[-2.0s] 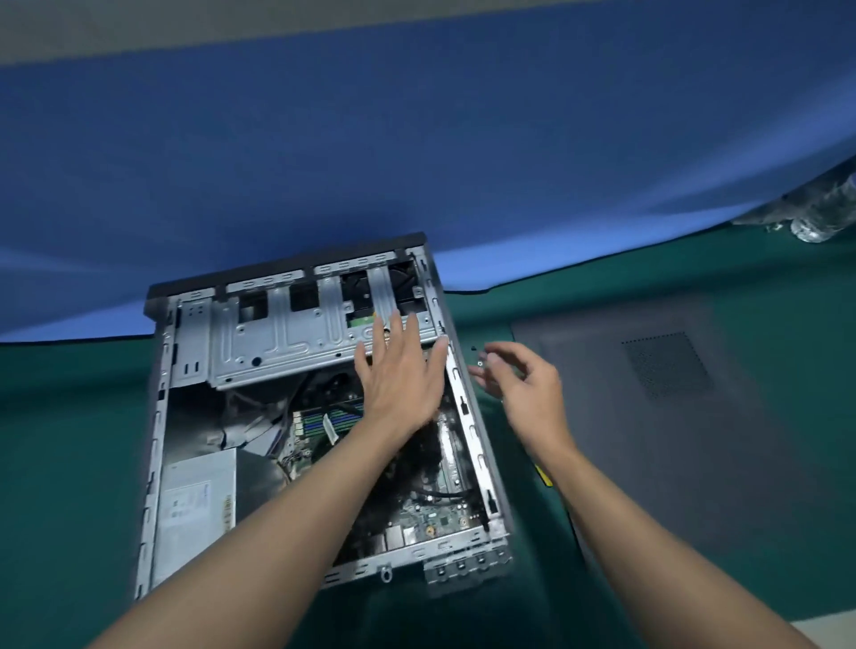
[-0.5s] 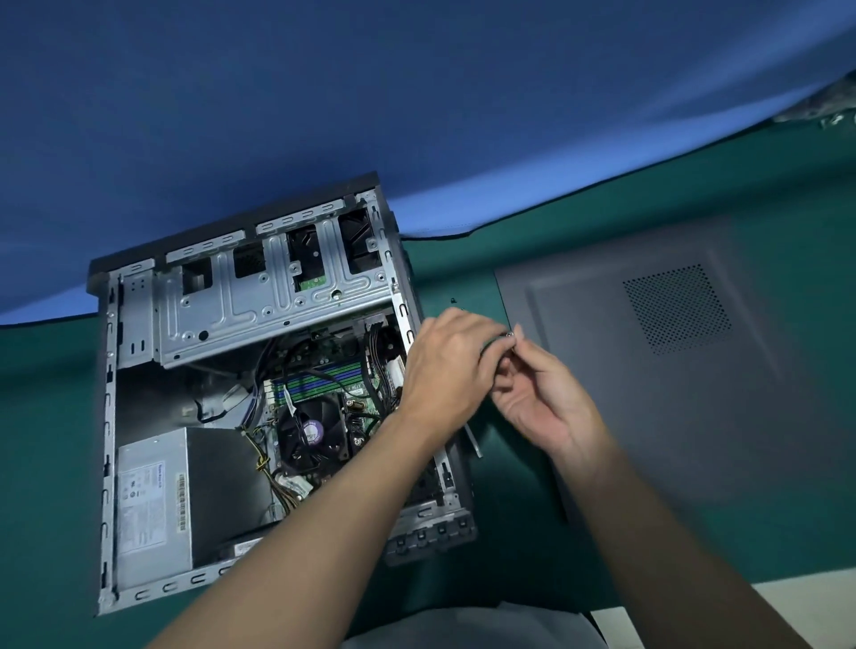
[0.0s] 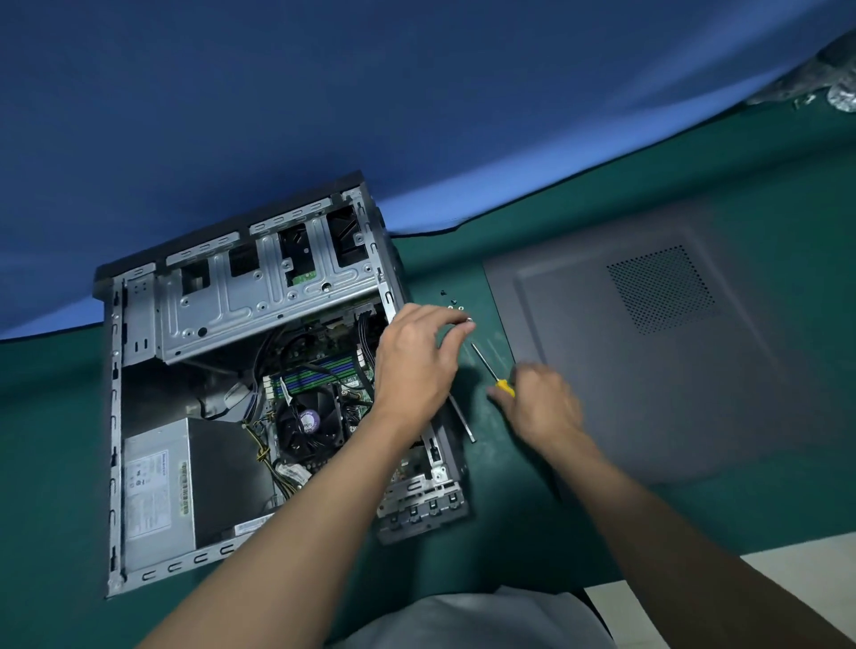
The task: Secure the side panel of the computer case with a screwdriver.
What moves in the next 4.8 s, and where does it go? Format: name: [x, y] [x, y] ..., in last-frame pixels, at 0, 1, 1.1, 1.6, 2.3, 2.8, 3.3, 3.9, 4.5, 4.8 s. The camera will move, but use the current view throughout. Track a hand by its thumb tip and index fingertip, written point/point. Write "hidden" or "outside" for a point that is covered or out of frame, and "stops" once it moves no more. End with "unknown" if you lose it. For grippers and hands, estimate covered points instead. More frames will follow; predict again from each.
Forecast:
yellow-handled screwdriver: [504, 385] [301, 492] [252, 531] [180, 605] [213, 561] [178, 594] outside [128, 643] [136, 631] outside
small silver screw: [471, 321] [273, 468] [227, 502] hidden hidden hidden hidden hidden hidden hidden
left hand: [466, 319]/[463, 315] [271, 469]/[276, 458] [223, 507]/[229, 496] [130, 519]/[120, 465] [184, 410]/[164, 460] [167, 420]/[180, 389] [84, 586]/[97, 588] [135, 603]/[141, 599] [142, 598]/[152, 586] [148, 608]/[126, 624]
right hand: [495, 385]/[519, 383] [273, 471]/[268, 475] [227, 508]/[218, 513] [185, 538]/[180, 547] [201, 522]/[195, 533] [169, 558]/[162, 574] [136, 613]/[144, 609] [145, 595]/[134, 595] [155, 585]/[150, 586] [123, 601]/[143, 598]

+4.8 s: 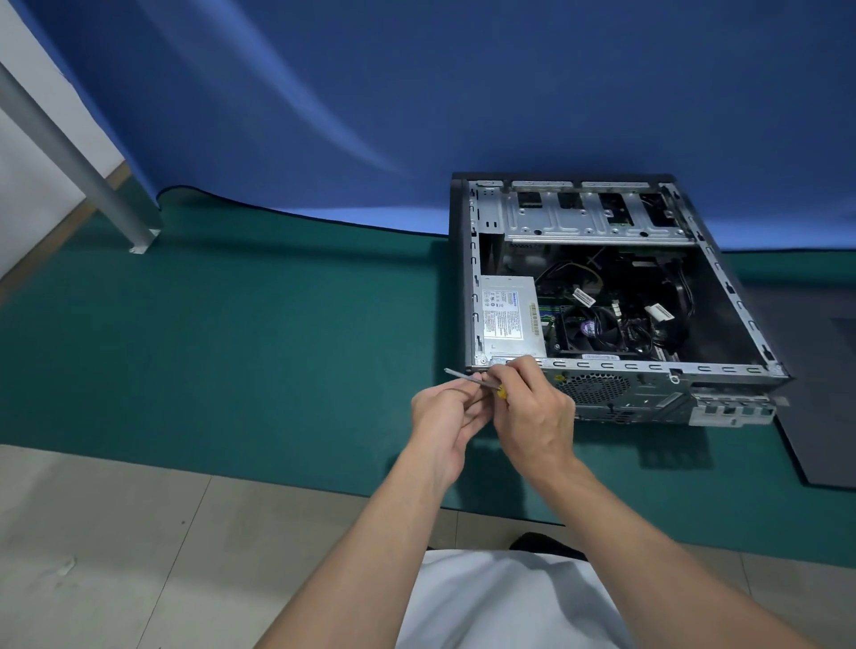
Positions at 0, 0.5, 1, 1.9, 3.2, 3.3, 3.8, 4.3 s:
yellow-handled screwdriver: [500, 392] [509, 380] [504, 438] [497, 434] [501, 433] [498, 437] [489, 452] [492, 428]
left hand: [481, 395]/[498, 384] [484, 372]/[490, 375] [490, 367]/[491, 384] [488, 366]/[491, 382] [491, 387]/[501, 387] [489, 387]/[500, 387] [497, 386]/[497, 387] [497, 387]/[502, 389]
right hand: [496, 368]/[497, 378] [494, 372]/[505, 377] [495, 429]/[481, 447] [493, 421]/[482, 437] [483, 420]/[479, 447] [484, 425]/[479, 453] stops

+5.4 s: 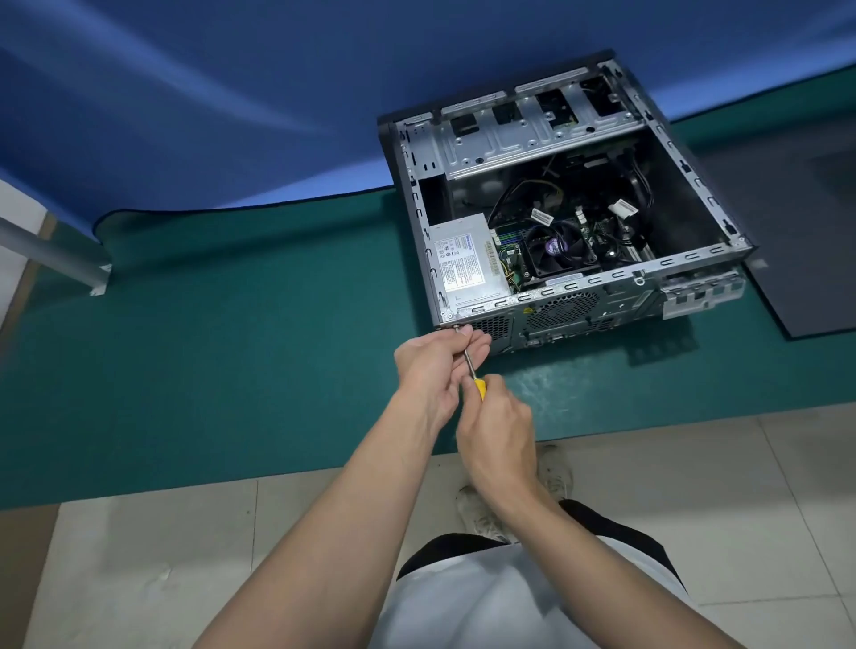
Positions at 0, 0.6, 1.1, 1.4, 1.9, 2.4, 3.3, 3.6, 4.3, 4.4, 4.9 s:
right hand: [471, 379]/[478, 400] [477, 384]/[466, 410] [474, 373]/[463, 402] [473, 364]/[461, 401] [474, 366]/[457, 402] [479, 363]/[459, 400] [467, 377]/[457, 398] [464, 383]/[480, 399] [469, 369]/[464, 397] [469, 372]/[459, 400] [470, 369]/[466, 394]

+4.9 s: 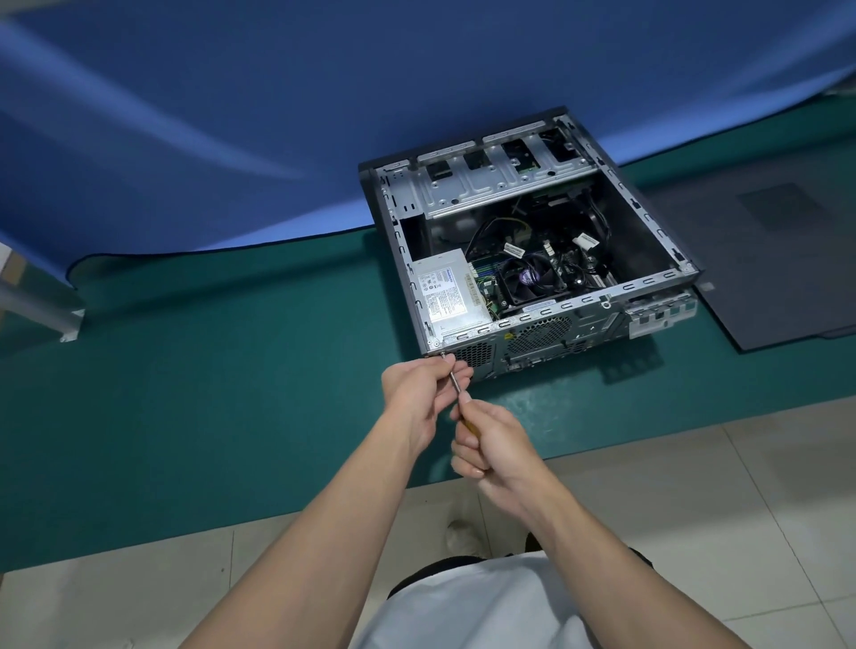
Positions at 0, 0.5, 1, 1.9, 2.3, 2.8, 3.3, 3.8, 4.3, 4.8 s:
yellow-handled screwdriver: [465, 411] [655, 285] [701, 215] [623, 216] [681, 174] [654, 190] [574, 295] [549, 340] [517, 347] [514, 349]
small silver screw: hidden hidden hidden hidden [654, 164] [631, 167] [528, 289] [516, 332] hidden hidden
left hand: [455, 360]/[455, 362] [557, 296]/[537, 267] [644, 181]/[599, 155] [617, 185]/[587, 136] [641, 149]/[615, 145] [622, 169]/[629, 169] [519, 293]/[535, 284] [474, 367]/[443, 284] [438, 348]/[440, 276] [451, 347]/[458, 344]
right hand: [458, 394]/[455, 418] [646, 265]/[630, 270] [692, 212]/[693, 220] [626, 215]/[625, 224] [653, 163]/[660, 163] [624, 175]/[624, 181] [529, 292]/[530, 290] [521, 333]/[517, 332] [497, 345]/[495, 338] [497, 343]/[501, 339]

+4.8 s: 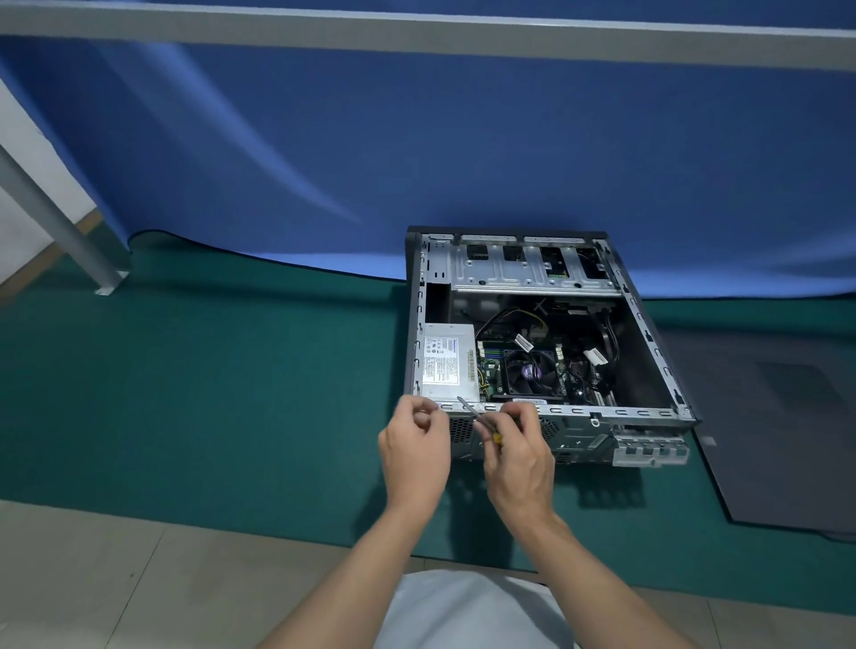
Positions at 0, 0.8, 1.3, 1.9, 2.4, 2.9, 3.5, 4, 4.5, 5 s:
yellow-handled screwdriver: [495, 436] [499, 435] [514, 431] [496, 468] [495, 470] [495, 482] [483, 474] [487, 483] stops
left hand: [433, 412]/[440, 412] [476, 419]/[484, 425] [479, 409]/[480, 424] [482, 411]/[484, 427] [481, 411]/[484, 427] [479, 410]/[484, 427] [488, 430]/[486, 432] stops
right hand: [479, 424]/[485, 422] [483, 423]/[486, 421] [485, 418]/[515, 427] [497, 466]/[483, 488] [495, 464]/[481, 489] [492, 470]/[480, 476] [480, 473]/[470, 488] [482, 469]/[476, 490] [475, 473]/[470, 492] [477, 475]/[474, 492]

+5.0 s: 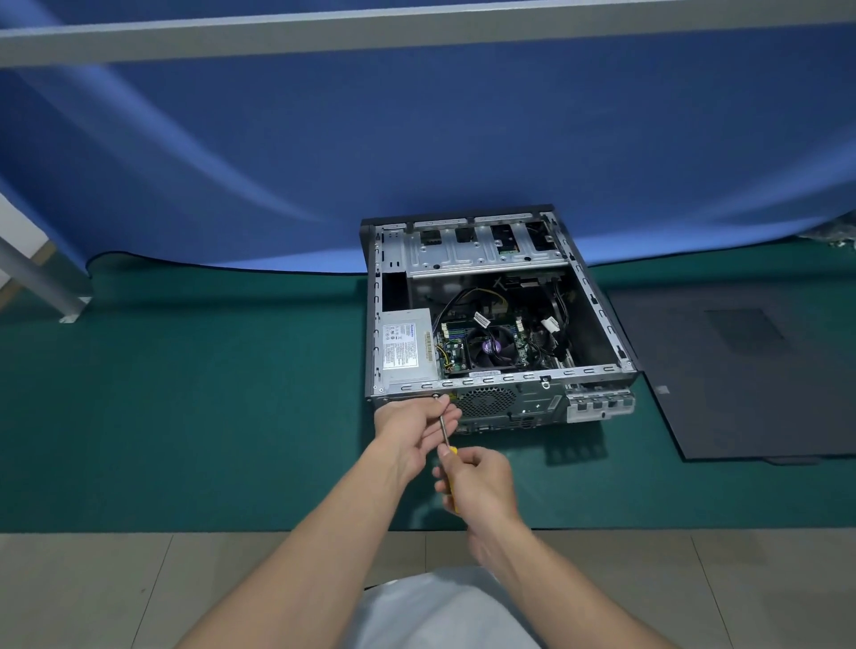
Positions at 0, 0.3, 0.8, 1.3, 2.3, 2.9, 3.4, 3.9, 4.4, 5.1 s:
yellow-handled screwdriver: [451, 452] [450, 458] [447, 457] [445, 461] [443, 435] [442, 436] [570, 390] [670, 354] [615, 301] [584, 291]
left hand: [453, 406]/[449, 408] [444, 406]/[450, 407] [444, 407]/[449, 407] [452, 406]/[453, 408] [426, 377]/[442, 407] [424, 379]/[441, 408] [530, 353]/[518, 359] [618, 286]/[582, 256] [582, 273]/[568, 238] [586, 265]/[569, 239]
right hand: [438, 447]/[437, 462] [444, 439]/[427, 459] [443, 433]/[431, 458] [438, 438]/[435, 464] [448, 430]/[440, 456] [444, 436]/[432, 464] [615, 365]/[609, 407] [661, 345]/[657, 364] [602, 307]/[610, 306] [577, 297]/[582, 298]

